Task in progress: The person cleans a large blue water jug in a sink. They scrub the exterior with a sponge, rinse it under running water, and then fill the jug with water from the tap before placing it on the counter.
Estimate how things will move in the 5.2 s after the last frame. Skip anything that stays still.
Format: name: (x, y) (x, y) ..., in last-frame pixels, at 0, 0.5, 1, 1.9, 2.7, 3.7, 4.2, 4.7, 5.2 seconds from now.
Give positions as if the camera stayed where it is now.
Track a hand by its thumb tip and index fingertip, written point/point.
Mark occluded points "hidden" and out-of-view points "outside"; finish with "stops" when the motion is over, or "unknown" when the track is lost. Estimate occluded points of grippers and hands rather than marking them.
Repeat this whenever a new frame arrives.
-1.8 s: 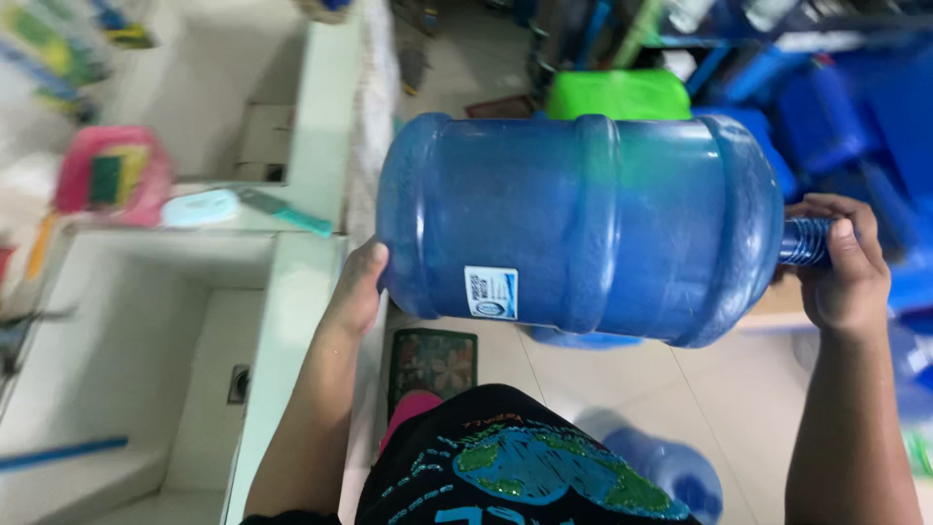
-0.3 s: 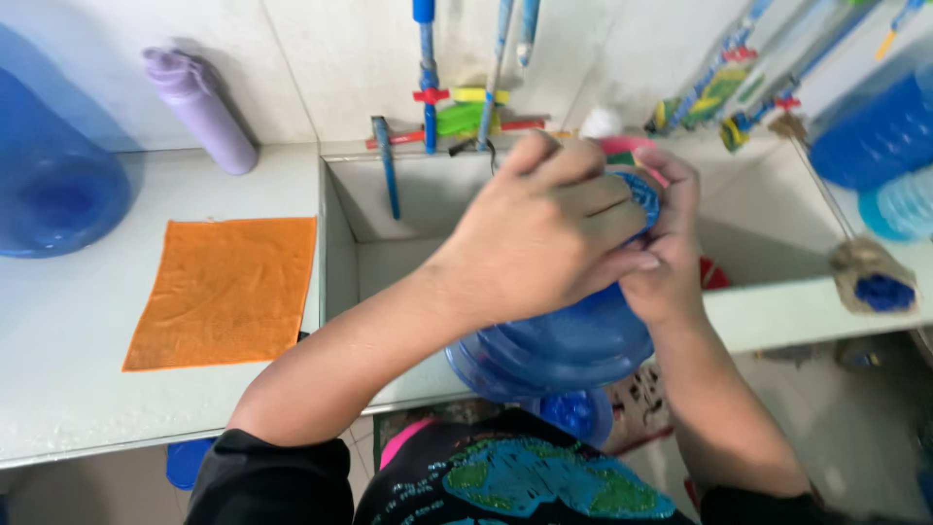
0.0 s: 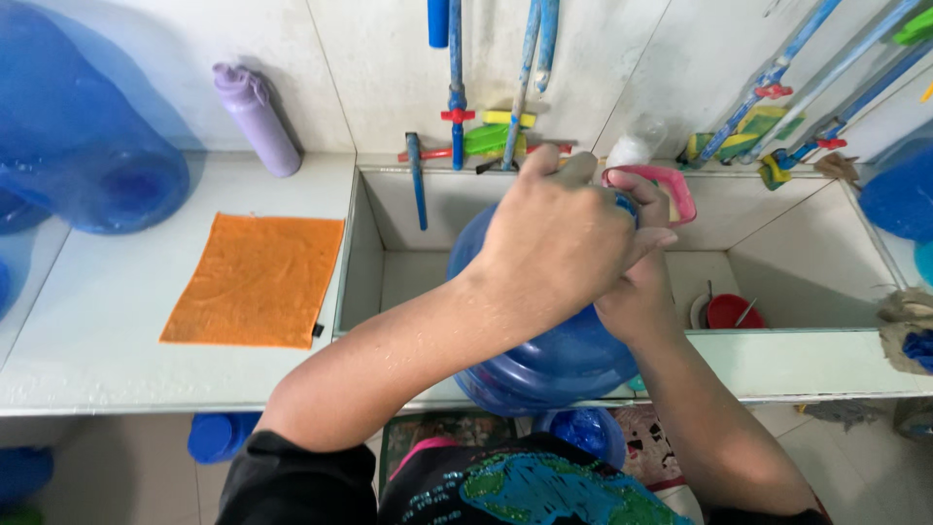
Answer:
large blue water jug: (542, 314) (551, 331) (558, 319) (550, 304) (550, 300) (540, 307) (537, 314) stops
blue plastic neck seal: (624, 207) (604, 218) (583, 228) (583, 222) (591, 215) (529, 258) (574, 165) (633, 244) (660, 242)
left hand: (662, 253)/(610, 226) (652, 244)/(625, 237) (636, 246)/(605, 287) (568, 195)/(565, 169) (589, 176)/(575, 162) (506, 268)/(498, 258) (560, 134)/(537, 159) (666, 198)/(669, 189) (657, 209)/(671, 185)
right hand: (565, 255)/(593, 199) (561, 264)/(584, 199) (554, 274)/(591, 189) (540, 258)/(591, 188) (544, 250)/(608, 176) (538, 286)/(609, 161) (642, 268)/(627, 164) (672, 212)/(651, 165) (671, 207)/(633, 186)

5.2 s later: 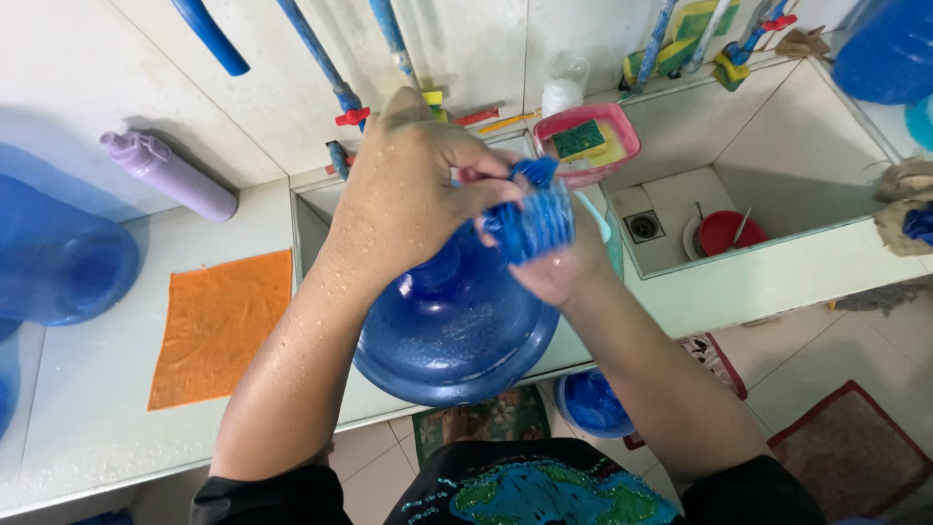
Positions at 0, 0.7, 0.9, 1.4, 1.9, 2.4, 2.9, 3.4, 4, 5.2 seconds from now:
large blue water jug: (455, 309) (452, 303) (436, 293) (419, 303) (405, 310) (395, 316) (369, 313) (372, 302) (384, 303) (391, 299)
blue plastic neck seal: (531, 214) (499, 200) (627, 364) hidden hidden hidden hidden hidden hidden hidden
left hand: (500, 186)/(505, 157) (416, 189)/(410, 212) (386, 215)/(386, 211) unknown
right hand: (542, 171)/(506, 156) (487, 223)/(487, 216) (607, 349)/(600, 351) (645, 406)/(636, 413) (611, 434)/(610, 432) (672, 386)/(677, 386) (669, 452)/(668, 451) (654, 479)/(654, 476) outside outside

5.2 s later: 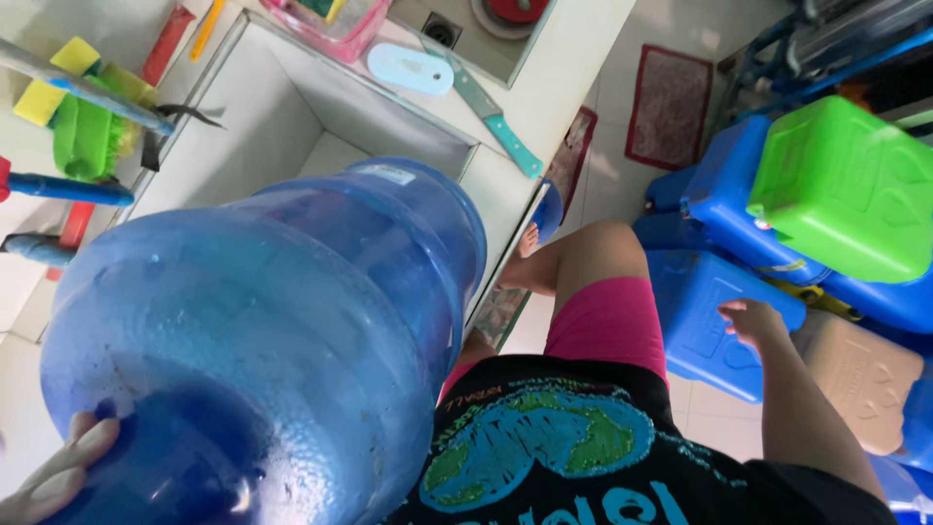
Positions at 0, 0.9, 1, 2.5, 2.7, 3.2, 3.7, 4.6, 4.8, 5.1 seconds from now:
large blue water jug: (277, 335) (102, 370) (107, 345) (242, 306) (213, 302) (234, 301) (208, 309) (83, 345) (100, 366) (142, 360)
green and yellow sponge: hidden (284, 34) (286, 42) (174, 299) (179, 219) (164, 267) (250, 264) (278, 178) (203, 233) (226, 227)
left hand: (135, 461)/(103, 434) (81, 422)/outside (97, 364)/outside (290, 301)/(269, 253) (232, 284)/(186, 261) (288, 283)/(253, 248) (186, 275)/(143, 283) outside (23, 399)/outside (72, 393)/outside
right hand: (712, 301)/(714, 300) (298, 45)/(277, 17) (308, 35)/(274, 13) (183, 292)/(172, 294) (193, 245)/(163, 232) (182, 271)/(151, 261) (279, 281)/(248, 257) (270, 195)/(255, 177) (245, 235)/(226, 219) (265, 224)/(249, 215)

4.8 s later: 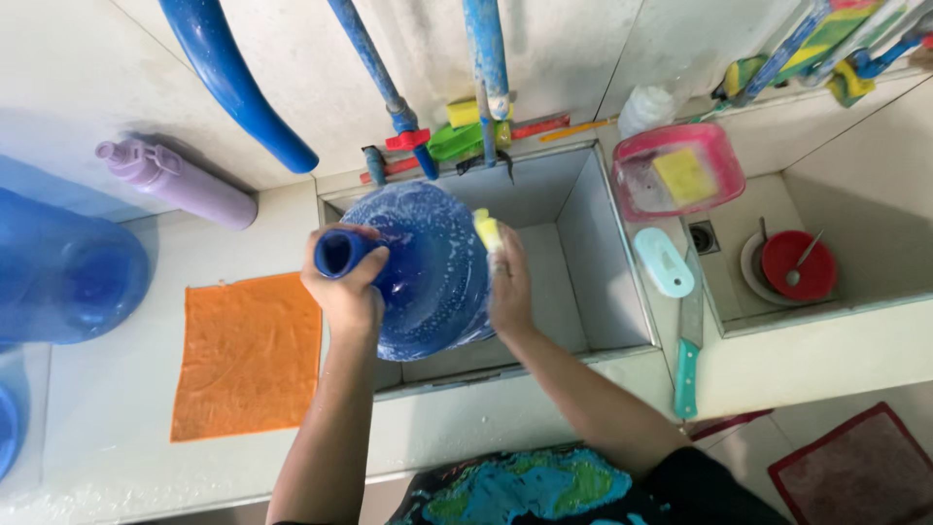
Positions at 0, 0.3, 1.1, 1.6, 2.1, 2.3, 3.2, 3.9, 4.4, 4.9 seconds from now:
large blue water jug: (413, 270) (432, 288) (445, 289) (427, 284) (416, 275) (425, 291) (429, 289) (426, 303) (419, 346) (421, 354)
green and yellow sponge: (487, 232) (493, 239) (512, 235) (506, 269) (491, 245) (528, 263) (504, 253) (577, 285) (512, 236) (549, 259)
left hand: (375, 252)/(344, 231) (393, 271)/(361, 241) (384, 279)/(352, 244) (380, 259)/(347, 238) (384, 262)/(348, 234) (353, 290)/(321, 260) (392, 280)/(359, 244) (244, 337)/(230, 328) (246, 427)/(259, 422) (250, 420)/(260, 417)
right hand: (507, 256)/(505, 236) (518, 257)/(512, 242) (533, 249)/(527, 229) (526, 257)/(524, 239) (516, 269)/(519, 242) (536, 258)/(539, 238) (518, 271)/(513, 248) (555, 299)/(555, 285) (531, 231)/(523, 232) (553, 263)/(546, 261)

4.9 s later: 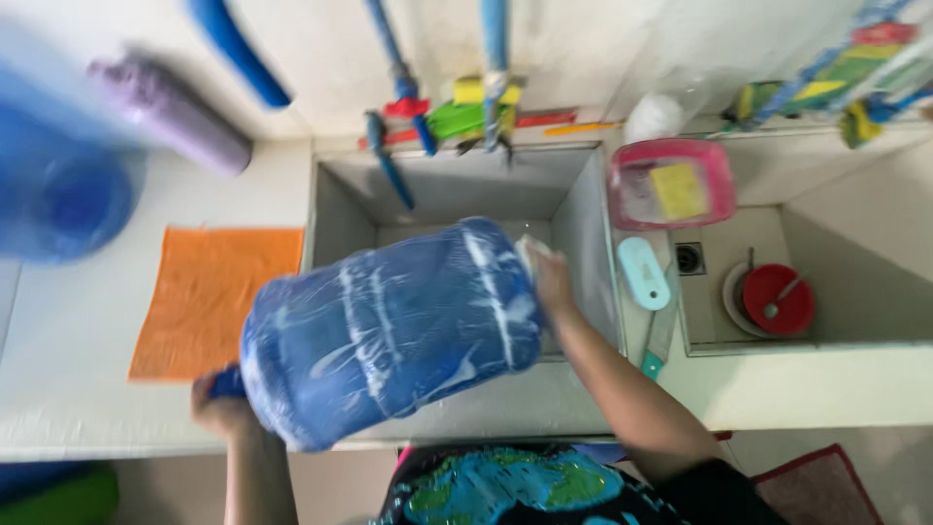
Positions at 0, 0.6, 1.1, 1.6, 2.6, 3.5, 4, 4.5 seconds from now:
large blue water jug: (391, 332) (370, 330) (357, 326) (351, 346) (344, 321) (353, 332) (359, 338) (341, 328)
green and yellow sponge: (528, 255) (637, 182) stops
light blue scrub brush: (643, 273) (638, 252) (509, 298) (483, 228) (482, 233) (456, 252) (487, 353) (484, 275)
left hand: (207, 374)/(219, 373) (188, 364)/(201, 364) (175, 346)/(184, 347) (182, 353)/(194, 352) (179, 353)/(200, 339) (180, 326)/(189, 327) (188, 324)/(193, 332) (168, 358)/(186, 357)
right hand: (535, 262)/(528, 259) (605, 284)/(631, 261) (502, 252)/(497, 229) (493, 256)/(493, 225) (492, 263)/(489, 232) (473, 288)/(452, 241) (480, 353)/(469, 302) (483, 263)/(470, 270)

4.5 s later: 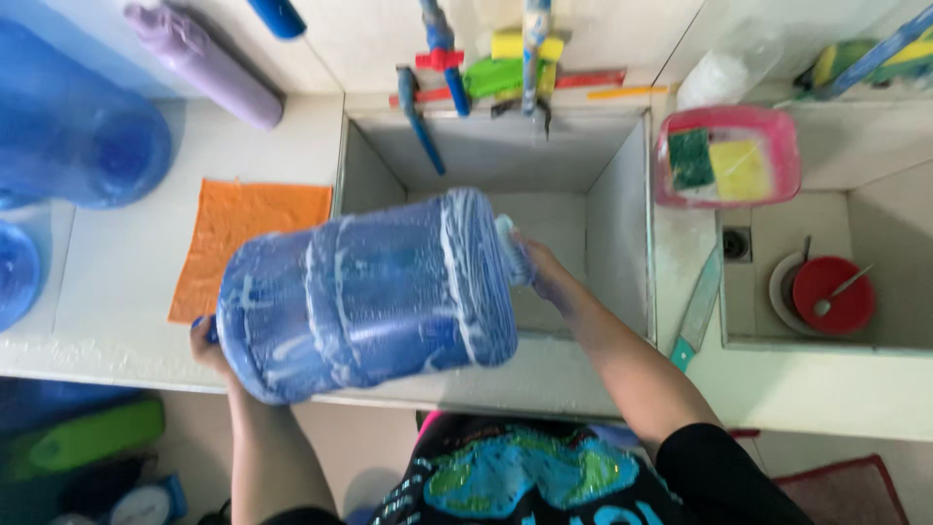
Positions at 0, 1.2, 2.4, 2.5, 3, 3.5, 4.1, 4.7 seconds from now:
large blue water jug: (367, 296) (377, 284) (457, 257) (457, 257) (460, 267) (461, 267) (498, 265) (481, 267)
light blue scrub brush: (513, 251) (524, 213) (693, 246) stops
red tap valve handle: (439, 60) (439, 60) (439, 60) (425, 56) (408, 71) (437, 76) (446, 73) (446, 73)
left hand: (204, 315)/(221, 316) (215, 289)/(231, 292) (480, 249)/(463, 229) (482, 258)/(465, 235) (482, 282)/(482, 248) (485, 284)/(480, 245) (502, 242)/(512, 227) (520, 224)/(529, 215)
right hand: (512, 238)/(498, 246) (532, 233)/(535, 192) (476, 128)/(498, 97) (453, 67)/(475, 55) (441, 65)/(461, 51) (454, 92)/(476, 73) (414, 203)/(430, 208) (387, 189)/(403, 184)

